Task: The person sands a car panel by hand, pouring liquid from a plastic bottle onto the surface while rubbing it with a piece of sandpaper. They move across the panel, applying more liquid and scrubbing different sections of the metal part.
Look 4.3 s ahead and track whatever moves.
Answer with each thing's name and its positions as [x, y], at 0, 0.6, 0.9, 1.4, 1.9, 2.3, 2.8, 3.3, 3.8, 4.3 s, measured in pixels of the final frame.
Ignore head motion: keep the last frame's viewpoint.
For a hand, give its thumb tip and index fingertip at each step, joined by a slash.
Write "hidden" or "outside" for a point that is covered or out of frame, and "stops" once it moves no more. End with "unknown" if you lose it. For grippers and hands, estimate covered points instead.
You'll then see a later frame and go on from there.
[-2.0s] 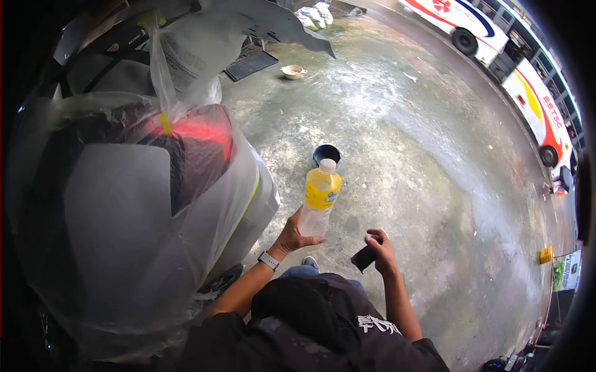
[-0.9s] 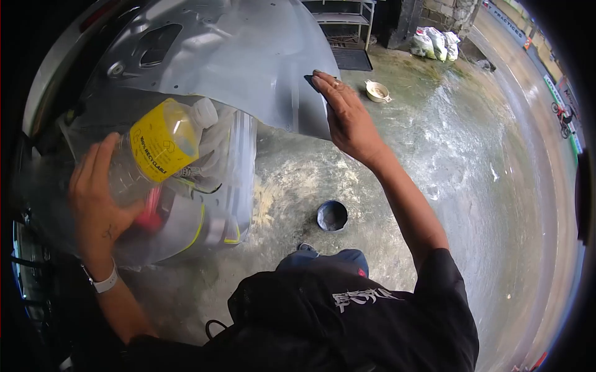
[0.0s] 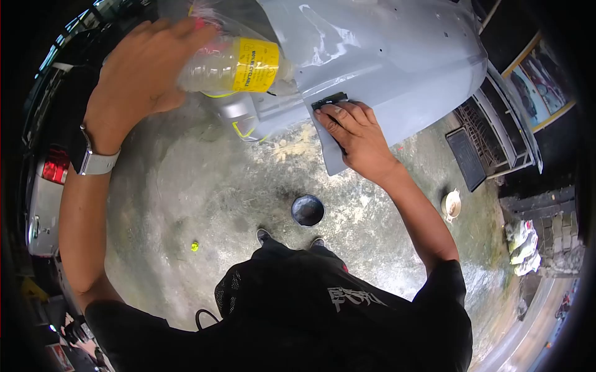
clear plastic bottle with yellow label: [228, 67] [234, 82] [231, 81] [225, 83] [228, 62] [254, 11] outside outside outside outside
black sandpaper piece: [332, 110] [322, 108] [320, 106] [325, 109] [336, 71] [358, 62] [363, 34] [380, 23] [345, 17] [393, 32]
left hand: [163, 86]/[203, 30] [184, 106]/[206, 45] [167, 99]/[202, 40] [179, 110]/[191, 59] [164, 87]/[203, 23] [176, 27]/outside outside outside outside outside
right hand: [341, 130]/[321, 107] [336, 126]/[306, 108] [329, 128]/[305, 109] [334, 131]/[311, 113] [348, 96]/[327, 68] [368, 81]/[350, 56] [364, 52]/[358, 25] [371, 37]/[374, 13] [347, 45]/[340, 12] [395, 48]/[388, 23]

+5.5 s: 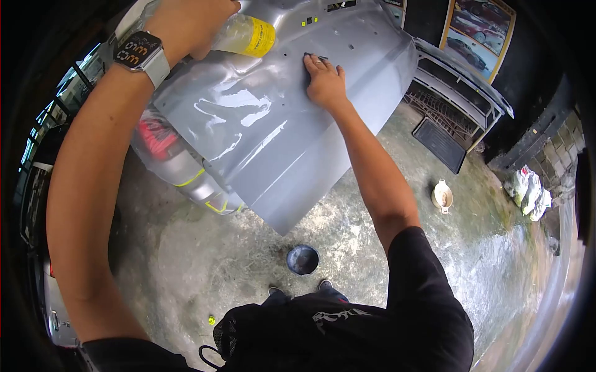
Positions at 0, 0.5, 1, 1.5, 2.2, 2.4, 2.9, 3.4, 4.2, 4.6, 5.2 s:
clear plastic bottle with yellow label: [235, 33] [259, 25] outside outside [336, 11] [357, 12] outside [317, 22] [344, 32] [375, 17] outside
black sandpaper piece: [316, 61] [297, 76] [332, 37] [299, 56] [336, 71] [364, 61] [355, 65] [332, 80] [377, 67] [386, 55] [374, 59]
left hand: [196, 45]/[206, 26] [220, 32]/[232, 12] outside outside [305, 7]/outside [335, 6]/outside outside [284, 21]/outside [309, 28]/[340, 7] [355, 8]/outside outside
right hand: [314, 74]/[306, 54] [310, 91]/[292, 67] [333, 50]/[322, 32] [315, 64]/[298, 50] [347, 88]/[332, 72] [367, 71]/[357, 55] [362, 79]/[348, 63] [348, 96]/[328, 85] [382, 77]/[370, 60] [391, 63]/[381, 50] [380, 71]/[368, 56]

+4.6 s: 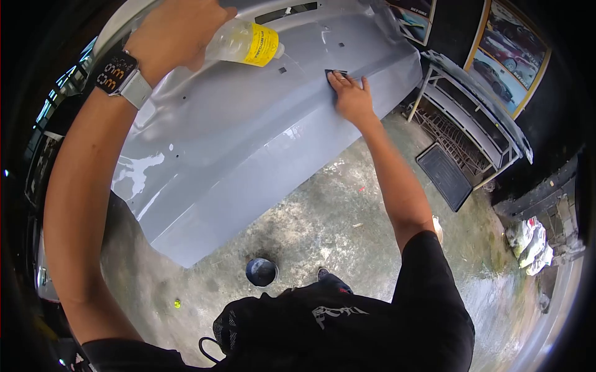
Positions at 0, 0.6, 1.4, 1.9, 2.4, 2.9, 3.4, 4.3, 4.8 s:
clear plastic bottle with yellow label: [236, 42] [177, 18] [84, 86] outside [109, 23] [113, 14] [131, 6] [119, 33] [54, 169]
black sandpaper piece: [336, 77] [308, 85] [194, 25] outside outside [205, 6] [211, 2] [160, 49] [134, 66]
left hand: [186, 49]/[216, 18] [135, 47]/outside [73, 124]/[67, 83] [131, 5]/outside [81, 58]/[86, 30] [81, 43]/[90, 17] [98, 30]/[106, 8] [90, 58]/[94, 33] [71, 192]/[51, 176]
right hand: [341, 89]/[331, 70] [315, 102]/[300, 81] [192, 45]/[178, 30] [255, 6]/outside [220, 8]/outside [194, 18]/[193, 2] [202, 12]/outside [159, 75]/[151, 57] [133, 88]/[128, 73]

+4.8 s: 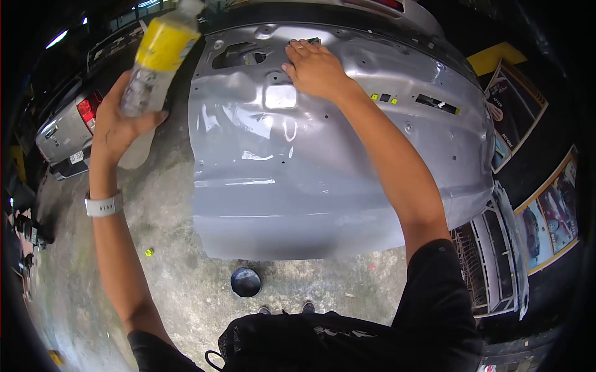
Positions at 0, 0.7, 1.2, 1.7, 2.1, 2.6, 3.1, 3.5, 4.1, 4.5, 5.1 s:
clear plastic bottle with yellow label: [155, 69] [153, 284] [167, 287] [172, 294] [174, 296] [175, 288] [174, 291] [134, 253] [292, 67] [342, 26] [387, 33]
black sandpaper piece: [304, 46] [314, 33] [318, 44] [324, 43] [329, 51] [309, 78] [315, 89] [382, 126] [375, 127] [345, 87] [414, 83]
left hand: [158, 113]/[142, 71] [169, 290]/[151, 280] [185, 295]/[165, 285] [190, 301]/[170, 291] [191, 304]/[173, 295] [191, 298]/[173, 286] [193, 301]/[174, 290] [158, 268]/[134, 246] [245, 79]/[290, 34] [291, 9]/outside [353, 24]/outside
right hand: [289, 66]/[292, 47] [296, 48]/[299, 29] [306, 58]/[310, 44] [314, 54]/[316, 41] [325, 72]/[316, 48] [308, 102]/[301, 73] [308, 115]/[303, 86] [373, 144]/[378, 117] [366, 144]/[369, 117] [341, 109]/[334, 79] [417, 99]/[419, 73]

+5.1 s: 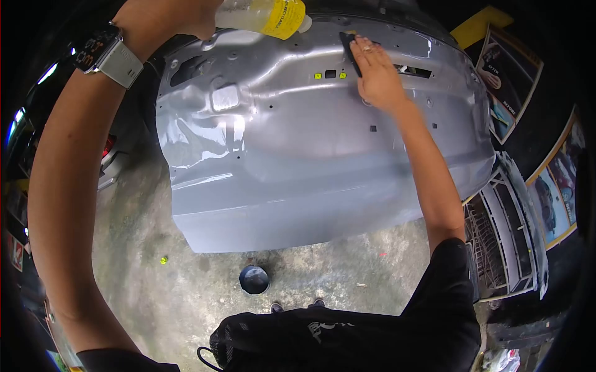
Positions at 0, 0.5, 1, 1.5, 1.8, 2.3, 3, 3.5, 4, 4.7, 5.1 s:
clear plastic bottle with yellow label: [251, 14] [247, 26] [279, 26] [252, 43] [252, 46] [261, 44] [276, 43] [289, 43] [251, 38] [205, 64] [196, 73]
black sandpaper piece: [354, 50] [357, 60] [307, 101] [280, 106] [326, 94] [297, 103] [338, 103] [304, 127] [286, 140] [251, 136] [252, 129]
left hand: [210, 24]/outside [204, 45]/[228, 2] [234, 40]/[253, 2] [220, 54]/[236, 20] [212, 60]/[230, 25] [222, 58]/[238, 25] [240, 53]/[258, 21] [252, 51]/[270, 22] [214, 59]/[232, 18] [171, 79]/[179, 48] [161, 93]/[171, 53]
right hand: [362, 66]/[355, 38] [352, 73]/[343, 49] [313, 119]/[296, 98] [284, 122]/[270, 99] [328, 115]/[318, 91] [302, 124]/[285, 100] [330, 125]/[323, 98] [303, 148]/[291, 122] [292, 161]/[272, 139] [253, 156]/[238, 133] [253, 151]/[242, 125]

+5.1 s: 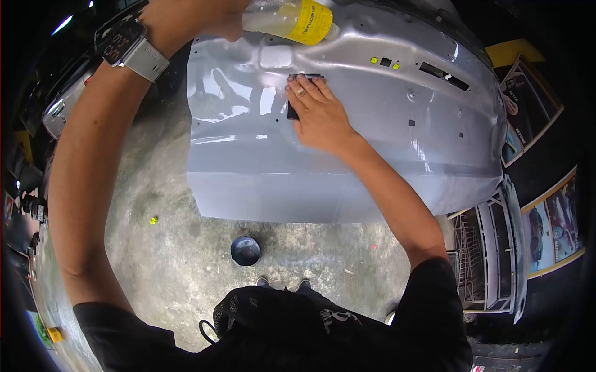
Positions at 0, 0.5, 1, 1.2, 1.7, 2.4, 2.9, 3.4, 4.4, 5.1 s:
clear plastic bottle with yellow label: [279, 17] [269, 17] [234, 24] [216, 30] outside outside [390, 12] [422, 29] [221, 287] [260, 310]
black sandpaper piece: [302, 95] [298, 113] [262, 109] [277, 91] [360, 72] [397, 49] [428, 63] [409, 53] [345, 59] [358, 65]
left hand: [230, 26]/outside [211, 31]/outside [190, 39]/[214, 1] [176, 45]/[195, 10] [207, 8]/outside outside outside [386, 15]/outside [247, 288]/[214, 286] [280, 311]/[254, 313]
right hand: [297, 117]/[291, 87] [298, 133]/[288, 103] [263, 130]/[250, 104] [273, 117]/[264, 86] [346, 94]/[345, 60] [401, 68]/[385, 44] [432, 81]/[417, 57] [419, 65]/[401, 51] [358, 75]/[335, 64] [371, 76]/[344, 66]

